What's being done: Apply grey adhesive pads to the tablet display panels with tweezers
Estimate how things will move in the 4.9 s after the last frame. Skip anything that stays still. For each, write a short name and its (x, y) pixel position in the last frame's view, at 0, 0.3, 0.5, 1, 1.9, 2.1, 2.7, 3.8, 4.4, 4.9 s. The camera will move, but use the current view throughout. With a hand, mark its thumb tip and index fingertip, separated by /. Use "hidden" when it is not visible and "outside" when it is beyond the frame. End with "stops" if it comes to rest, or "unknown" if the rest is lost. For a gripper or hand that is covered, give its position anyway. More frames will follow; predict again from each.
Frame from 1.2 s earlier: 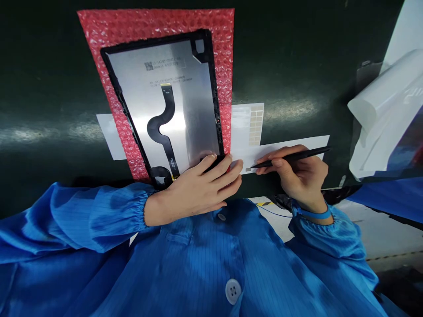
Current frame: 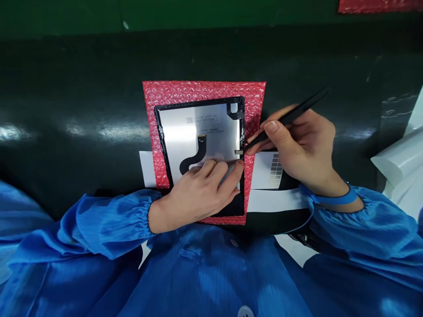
black tweezers: (287, 119) (286, 118) (286, 119) (286, 119) (344, 155) (346, 154) (347, 152) (359, 126) (192, 118) (195, 120)
display panel on red bubble wrap: (202, 151) (202, 151) (204, 153) (203, 152) (198, 153) (193, 152) (190, 149) (206, 153) (220, 151) (217, 147)
left hand: (236, 185)/(239, 161) (236, 184)/(239, 161) (237, 184)/(240, 161) (238, 184)/(242, 154) (247, 187)/(245, 152) (261, 204)/(273, 166) (256, 204)/(271, 167) (254, 216)/(252, 186) (199, 190)/(213, 162) (193, 188)/(214, 162)
right hand: (264, 122)/(263, 130) (261, 124)/(261, 130) (260, 124)/(261, 129) (261, 125)/(260, 128) (303, 156)/(305, 148) (306, 156)/(313, 145) (302, 155)/(310, 145) (317, 127)/(311, 130) (176, 122)/(175, 126) (181, 123)/(177, 126)

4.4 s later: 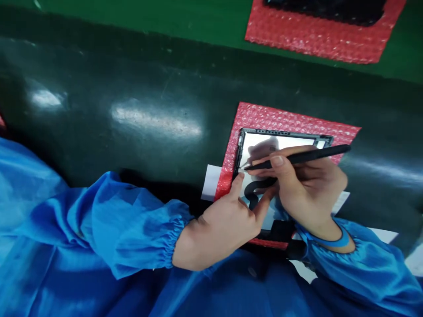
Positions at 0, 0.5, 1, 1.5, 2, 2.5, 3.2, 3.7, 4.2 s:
black tweezers: (297, 158) (294, 159) (294, 159) (306, 157) (358, 168) hidden hidden outside outside
display panel on red bubble wrap: (281, 180) (286, 179) (283, 179) (271, 180) (253, 179) (351, 4) (168, 6) stops
display panel on red bubble wrap: (323, 22) (323, 22) (323, 22) (323, 22) (323, 22) (323, 22) outside (216, 127) (221, 156)
left hand: (245, 212)/(268, 188) (244, 210)/(269, 189) (243, 211)/(263, 188) (246, 202)/(236, 190) (252, 203)/(245, 203) unknown
right hand: (269, 154)/(266, 158) (267, 154)/(262, 156) (263, 156)/(262, 156) (286, 145)/(272, 154) (408, 156)/(334, 155) unknown

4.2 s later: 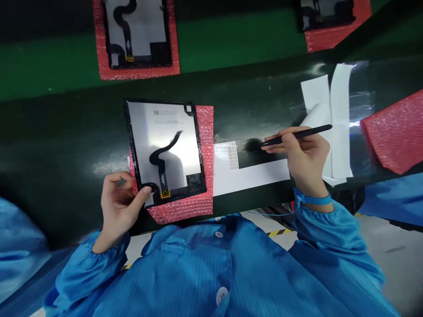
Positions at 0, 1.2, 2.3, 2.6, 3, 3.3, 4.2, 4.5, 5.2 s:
black tweezers: (296, 136) (261, 129) (165, 104) (159, 115) (155, 114) (156, 115) (253, 113) hidden hidden
display panel on red bubble wrap: (168, 153) (174, 154) (187, 149) (192, 146) (194, 142) (193, 143) (177, 151) (177, 157) (182, 158)
empty white backing strip: (251, 177) (251, 177) (251, 177) (251, 177) (251, 177) (251, 177) (251, 177) (258, 176) (263, 190)
left hand: (152, 188)/(131, 182) (232, 194)/(231, 158) (179, 183)/(189, 161) (174, 175)/(182, 157) (167, 172)/(180, 160) (167, 172)/(179, 160) (168, 171)/(174, 146) (182, 183)/(188, 158) (185, 171)/(194, 154)
right hand: (280, 131)/(276, 134) (246, 131)/(246, 133) (157, 102)/(159, 110) (146, 115)/(148, 124) (148, 117)/(145, 120) (149, 119)/(145, 122) (241, 120)/(229, 123) (247, 201)/(237, 185) (326, 198)/(308, 188)

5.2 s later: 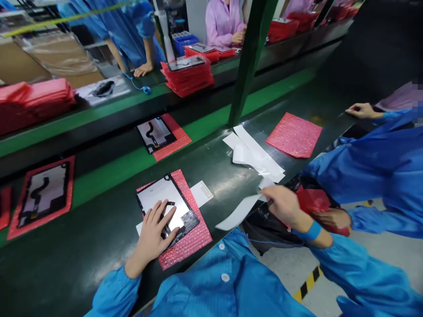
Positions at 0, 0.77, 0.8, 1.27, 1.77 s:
display panel on red bubble wrap: (169, 214) (167, 196) stops

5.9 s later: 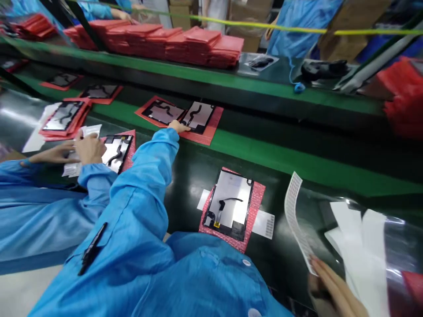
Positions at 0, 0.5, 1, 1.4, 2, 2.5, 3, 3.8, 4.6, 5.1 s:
black tweezers: hidden hidden hidden hidden (259, 219) (288, 238) (298, 220) (290, 211) (250, 226) (268, 224)
display panel on red bubble wrap: (200, 119) (199, 116) (198, 114) (217, 183) (222, 201) (220, 199) (220, 202) (219, 214) (190, 194) (185, 194)
nearly used adhesive pad sheet: (264, 224) (264, 224) (264, 224) (264, 224) (264, 224) (264, 224) (264, 224) (264, 224) (240, 219) (245, 219)
full sheet of grey adhesive pads: hidden (283, 216) (306, 215) (308, 214) (306, 215) (304, 208) (303, 207) (291, 206) (258, 198) (256, 198)

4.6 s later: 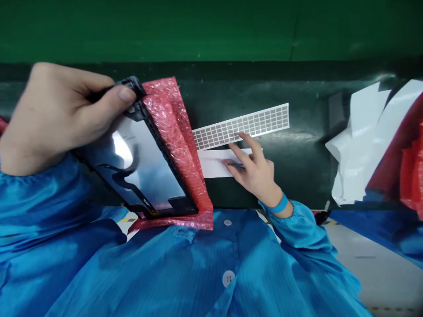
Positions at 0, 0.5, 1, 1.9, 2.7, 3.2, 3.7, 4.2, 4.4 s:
black tweezers: (237, 165) (260, 154) (281, 149) hidden (272, 114) (262, 121) (259, 121) (260, 116) (264, 112)
display panel on red bubble wrap: (142, 157) (134, 161) (175, 152) (184, 147) (178, 136) (177, 137) (176, 135) (177, 136) (180, 140)
nearly used adhesive pad sheet: (221, 163) (228, 160) (258, 160) (267, 149) stops
full sheet of grey adhesive pads: (241, 127) (239, 127) (273, 130) (276, 120) stops
left hand: (134, 83)/(107, 121) (130, 80)/(100, 113) (199, 83)/(166, 105) (206, 104)/(195, 87) (225, 154)/(229, 135) (227, 175)/(229, 143) (226, 173)/(229, 142) (225, 172)/(229, 145) (222, 190)/(225, 175)
right hand: (223, 163)/(225, 146) (247, 153)/(246, 134) (270, 148)/(272, 131) unknown

